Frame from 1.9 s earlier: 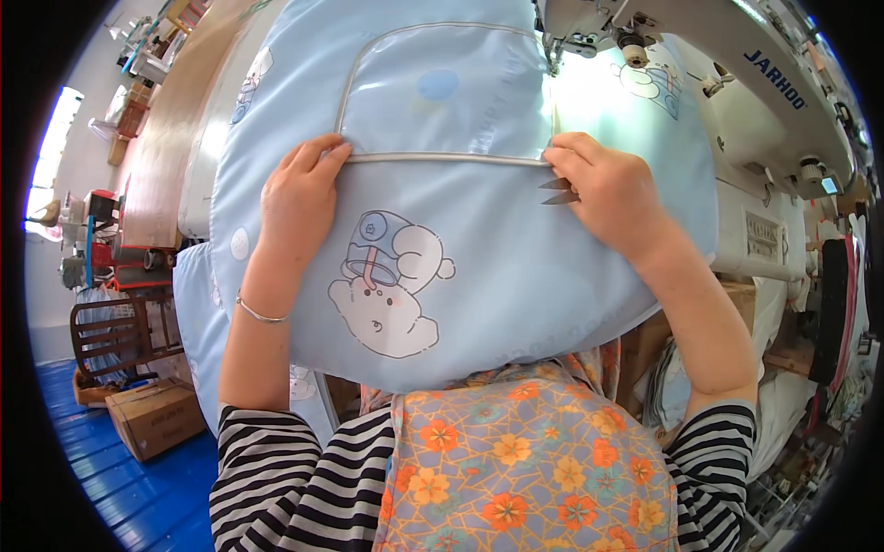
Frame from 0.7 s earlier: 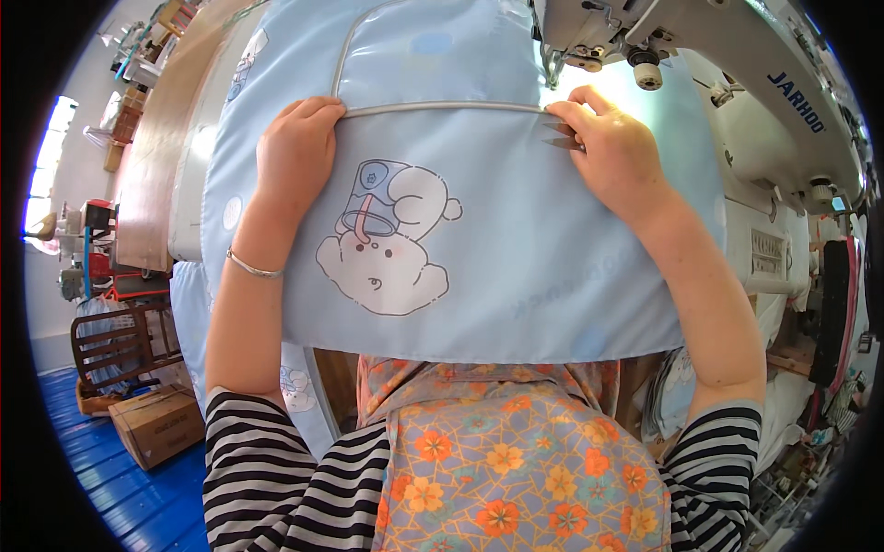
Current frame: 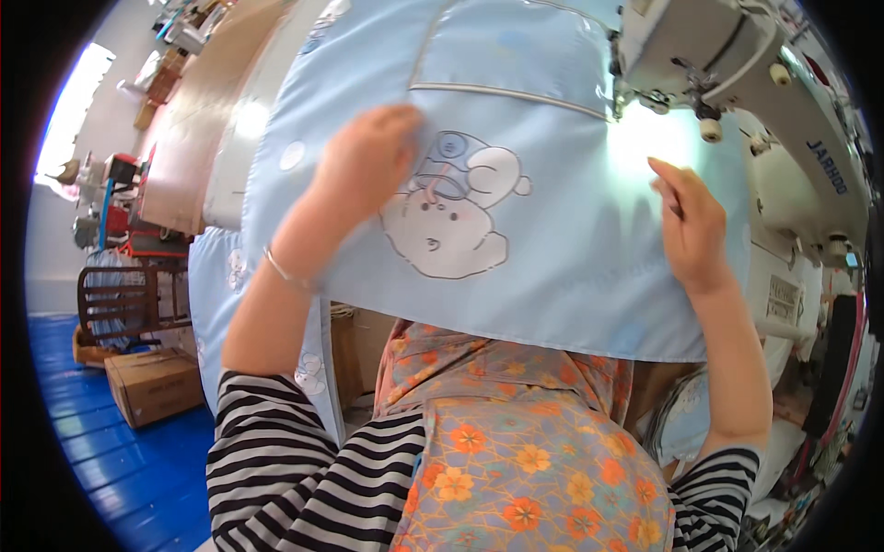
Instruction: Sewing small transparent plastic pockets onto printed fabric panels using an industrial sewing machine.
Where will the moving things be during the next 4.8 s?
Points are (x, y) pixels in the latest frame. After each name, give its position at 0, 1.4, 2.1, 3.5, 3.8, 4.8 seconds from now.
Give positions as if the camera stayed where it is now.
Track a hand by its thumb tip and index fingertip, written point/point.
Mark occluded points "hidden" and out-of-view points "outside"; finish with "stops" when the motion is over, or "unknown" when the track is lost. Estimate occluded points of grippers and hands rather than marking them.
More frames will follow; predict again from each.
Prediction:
light blue printed fabric panel: (217, 297) (217, 297) (256, 327) (400, 176) (443, 195) (475, 193)
small metal thread snips: (668, 197) (665, 211) (688, 270) (616, 250) (705, 311) (734, 316)
left hand: (408, 150)/(418, 124) (531, 38)/(525, 5) (318, 314)/(304, 306) (593, 150)/(604, 125) (446, 94)/(444, 68) (263, 127)/(256, 130)
right hand: (670, 197)/(654, 167) (642, 217)/(648, 193) (677, 269)/(681, 238) (620, 242)/(608, 218) (699, 305)/(689, 287) (728, 308)/(724, 293)

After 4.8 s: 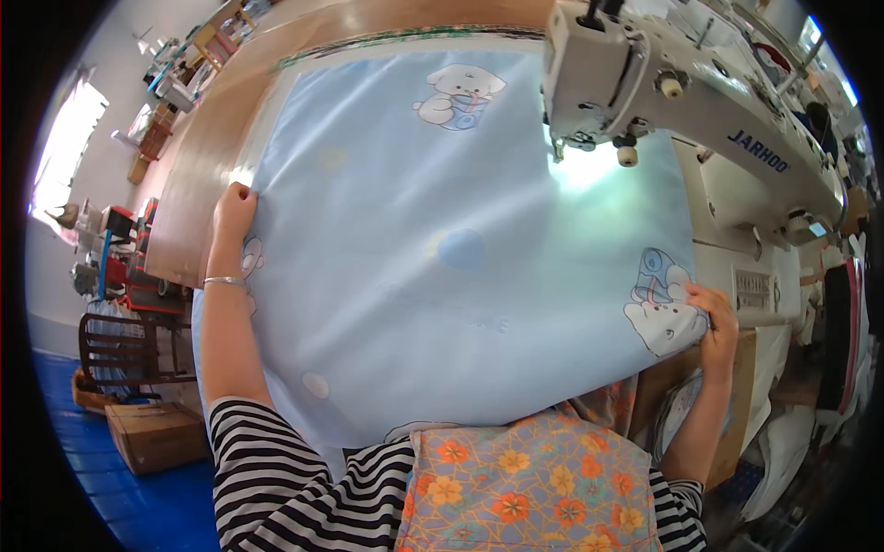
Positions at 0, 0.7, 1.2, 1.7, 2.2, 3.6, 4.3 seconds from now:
light blue printed fabric panel: (449, 246) (446, 247) (466, 262) (467, 242) stops
clear plastic pocket with grey trim: hidden hidden hidden (692, 404) (695, 404) (461, 314) (455, 335)
small metal thread snips: (707, 320) (707, 312) hidden hidden hidden (601, 265) (590, 272)
left hand: (252, 193)/(245, 195) (247, 191)/(241, 185) (548, 295)/(570, 238) (542, 300)/(569, 255) (543, 299)/(571, 259) (547, 225)/(544, 223) (531, 261)/(534, 258)
right hand: (700, 314)/(694, 301) (704, 305)/(695, 291) (665, 372)/(665, 369) (659, 407)/(667, 401) (660, 400)/(663, 398) (577, 254)/(573, 238) (559, 271)/(561, 265)

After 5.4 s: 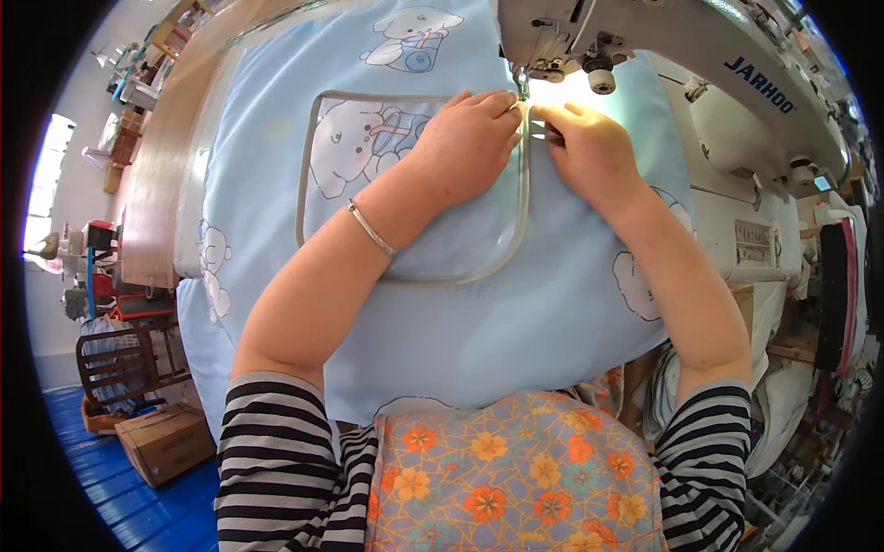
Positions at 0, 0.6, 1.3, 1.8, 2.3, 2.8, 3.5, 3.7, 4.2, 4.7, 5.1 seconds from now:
light blue printed fabric panel: (435, 200) (433, 198) (434, 182) (433, 179) (435, 181) (442, 176) (443, 164) (445, 156) (450, 153) (452, 156) (449, 164)
clear plastic pocket with grey trim: (414, 186) (412, 183) (416, 156) (408, 153) (419, 148) (420, 152) (426, 142) (419, 131) (413, 99) (412, 89) (404, 101)
small metal thread snips: (548, 132) (538, 217) (546, 185) (551, 219) (551, 229) (695, 290) (665, 337) (658, 333) (671, 325) (686, 315) (698, 307)
left hand: (509, 137)/(518, 115) (506, 136)/(519, 115) (227, 301)/(217, 290) (338, 240)/(353, 219) (415, 198)/(414, 170) (508, 209)/(529, 166) (502, 193)/(528, 169) (503, 174)/(527, 154) (490, 134)/(513, 122) (493, 121)/(514, 111) (491, 121)/(507, 110)
right hand: (555, 135)/(537, 117) (552, 210)/(525, 187) (555, 182)/(528, 163) (560, 210)/(533, 190) (561, 216)/(535, 194) (678, 271)/(688, 252) (646, 326)/(652, 313) (642, 326)/(643, 320) (626, 333)/(619, 331) (620, 337)/(627, 320) (673, 286)/(704, 270)

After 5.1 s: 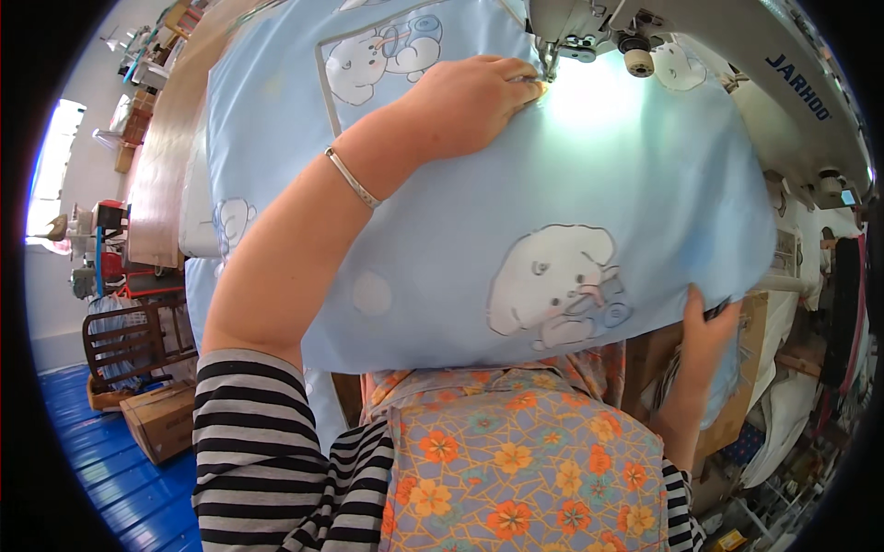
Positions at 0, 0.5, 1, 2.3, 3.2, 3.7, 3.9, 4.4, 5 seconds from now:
light blue printed fabric panel: (470, 145) (465, 174) (467, 188) (476, 171) (480, 147) (496, 147) (493, 142) (487, 134) (462, 141)
clear plastic pocket with grey trim: (425, 76) (426, 117) (421, 113) (440, 108) (446, 89) (449, 78) (445, 73) (436, 64) (419, 65)
small metal thread snips: (717, 309) (757, 184) (668, 358) (716, 346) hidden hidden hidden (735, 267) (631, 330)
left hand: (517, 101)/(534, 91) (529, 121)/(536, 96) (526, 121)/(532, 99) (521, 204)/(537, 157) (543, 178)/(548, 132) (541, 176)/(539, 130) (542, 166)/(538, 124) (539, 147)/(529, 112) (504, 112)/(518, 93)
right hand: (694, 286)/(724, 272) (740, 179)/(758, 156) (638, 352)/(654, 349) (706, 327)/(721, 308) (670, 336)/(665, 326) (655, 331)/(672, 315) (666, 317)/(683, 302) (711, 252)/(730, 231) (619, 311)/(631, 285)

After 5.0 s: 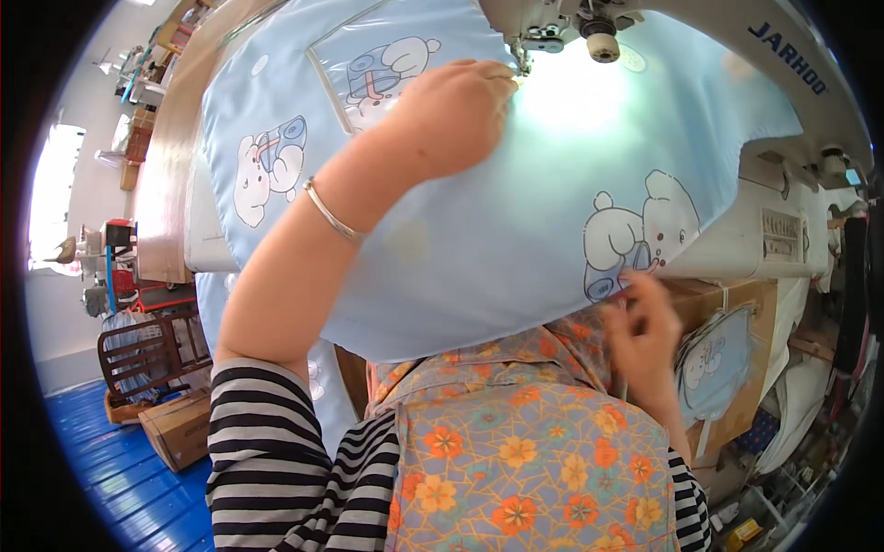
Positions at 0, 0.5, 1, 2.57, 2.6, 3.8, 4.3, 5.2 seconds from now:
light blue printed fabric panel: (456, 138) (451, 156) (447, 171) (448, 202) (449, 203) (446, 145) (445, 111) (393, 131)
clear plastic pocket with grey trim: (407, 66) (409, 68) (407, 93) (422, 125) (421, 124) (421, 63) (422, 34) (415, 37)
small metal thread snips: (635, 320) (653, 300) (726, 225) (557, 215) (557, 214) (559, 133) (580, 122) (357, 99)
left hand: (495, 107)/(509, 87) (487, 98)/(519, 85) (507, 108)/(517, 95) (322, 209)/(333, 194) (322, 210)/(333, 194) (323, 136)/(335, 125) (330, 105)/(342, 94) (326, 109)/(324, 110)
right hand: (623, 300)/(634, 274) (619, 292)/(615, 276) (698, 221)/(691, 204) (565, 207)/(547, 188) (566, 209)/(549, 189) (562, 135)/(543, 110) (584, 123)/(564, 98) (360, 111)/(363, 93)

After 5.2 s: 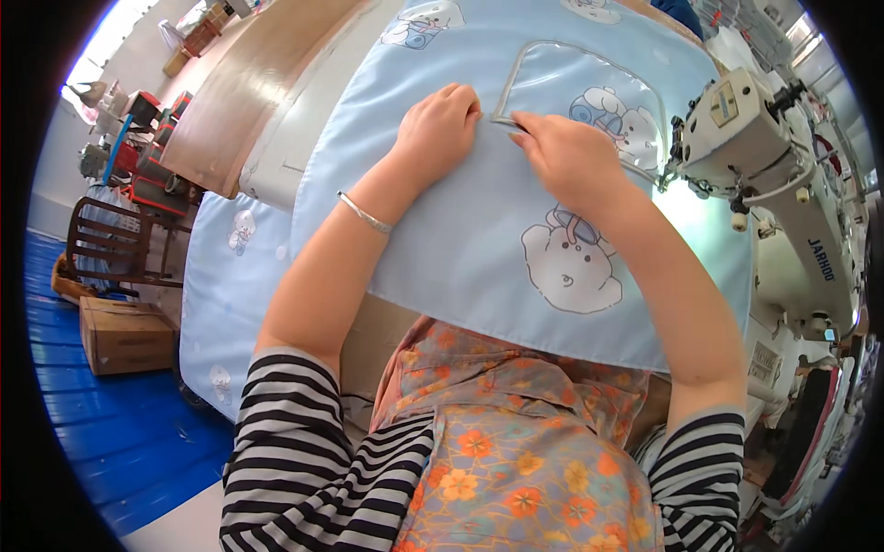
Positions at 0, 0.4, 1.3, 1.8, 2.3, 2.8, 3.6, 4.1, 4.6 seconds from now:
light blue printed fabric panel: (525, 172) (525, 172) (582, 14) hidden hidden hidden hidden hidden hidden
light blue printed fabric panel: (228, 297) (228, 297) (228, 297) (228, 297) (249, 306) (341, 224) (716, 301) (581, 256) (612, 257)
clear plastic pocket with grey trim: (587, 108) (587, 108) (632, 2) hidden hidden hidden hidden hidden hidden
small metal thread snips: (517, 127) (520, 121) (689, 336) (721, 335) hidden hidden hidden hidden hidden
left hand: (470, 114)/(466, 113) (479, 122)/(477, 113) (598, 86)/(597, 61) (412, 303)/(406, 281) (287, 301)/(288, 303) (470, 46)/(466, 38) (609, 186)/(619, 160) (312, 111)/(293, 97) (317, 120)/(304, 104)
right hand: (518, 139)/(521, 123) (524, 133)/(539, 127) (675, 328)/(688, 313) (712, 328)/(718, 309) (729, 326)/(735, 307) (666, 287)/(677, 257) (679, 328)/(668, 305) (690, 389)/(690, 378) (699, 377)/(702, 367)

